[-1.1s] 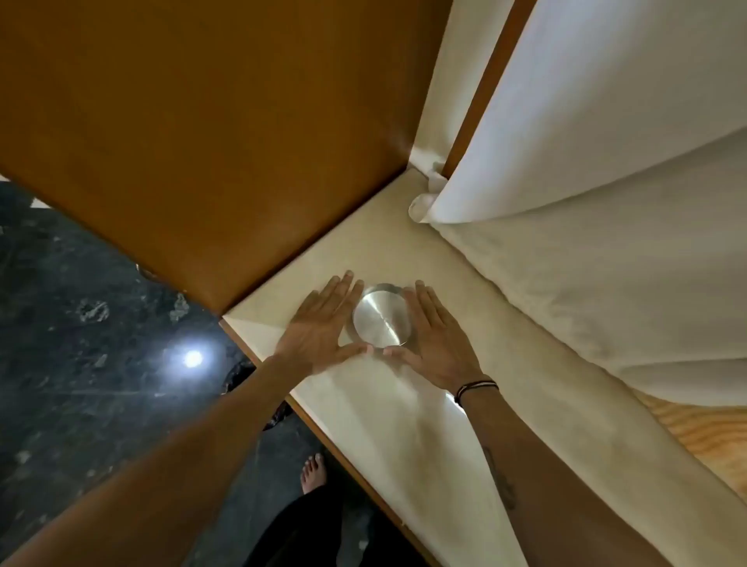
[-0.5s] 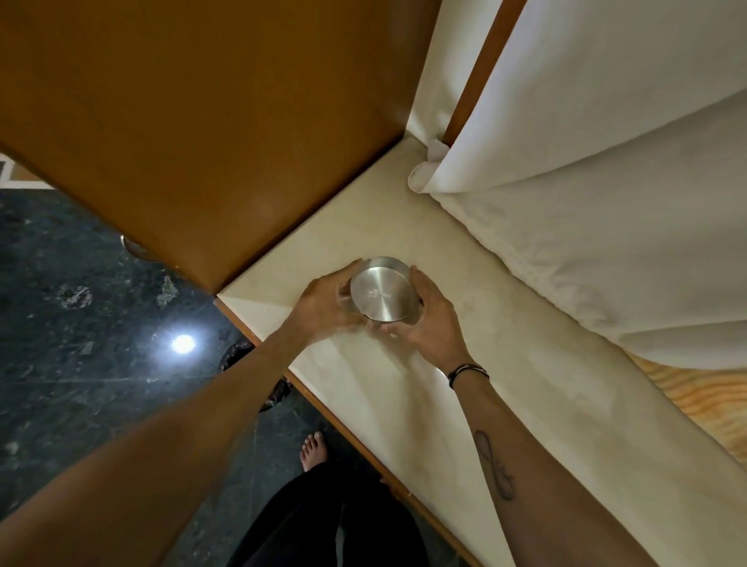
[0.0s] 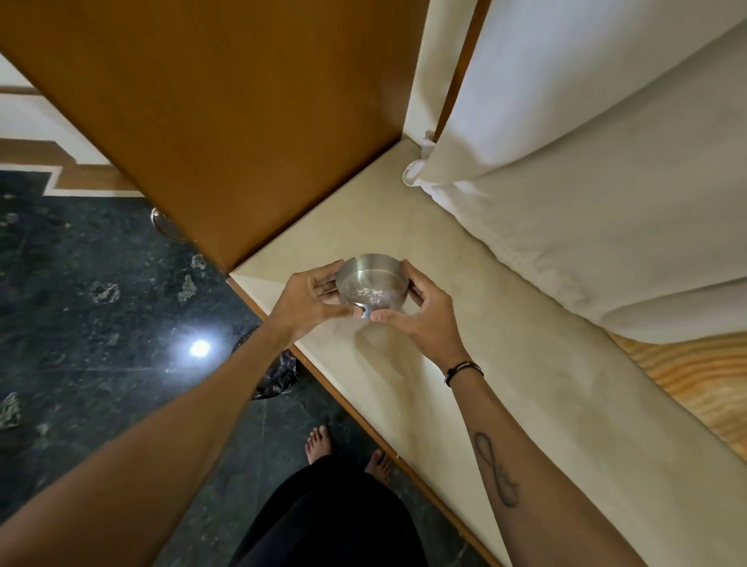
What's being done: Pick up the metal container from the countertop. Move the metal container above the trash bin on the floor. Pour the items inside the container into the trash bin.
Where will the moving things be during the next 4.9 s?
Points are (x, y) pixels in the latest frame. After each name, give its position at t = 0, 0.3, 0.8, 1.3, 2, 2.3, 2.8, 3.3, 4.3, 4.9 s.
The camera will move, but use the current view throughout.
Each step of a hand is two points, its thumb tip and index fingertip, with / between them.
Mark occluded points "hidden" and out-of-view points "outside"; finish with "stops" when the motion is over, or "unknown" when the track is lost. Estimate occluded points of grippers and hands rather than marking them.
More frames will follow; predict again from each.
round steel container: (372, 284) (351, 303) (209, 367) (231, 374) (258, 354) (265, 352) (268, 355) stops
left hand: (359, 320)/(351, 266) (340, 341)/(327, 283) (183, 408)/(183, 350) (211, 391)/(214, 364) (236, 341)/(242, 352) (243, 341)/(253, 347) (247, 350)/(261, 352) stops
right hand: (364, 312)/(389, 261) (343, 331)/(363, 280) (208, 399)/(231, 342) (233, 382)/(255, 363) (270, 341)/(274, 351) (266, 361)/(264, 333) (259, 383)/(247, 355) (256, 385)/(244, 353) (263, 383)/(256, 349) (259, 384)/(246, 353)

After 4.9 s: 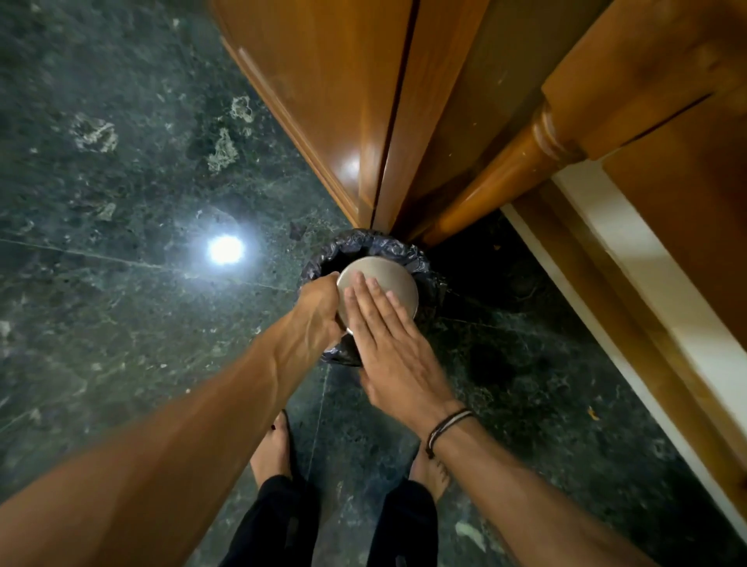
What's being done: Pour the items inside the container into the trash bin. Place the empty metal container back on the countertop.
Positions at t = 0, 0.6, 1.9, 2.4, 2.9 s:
right hand: (369, 347)/(358, 280) (386, 374)/(374, 297) unknown

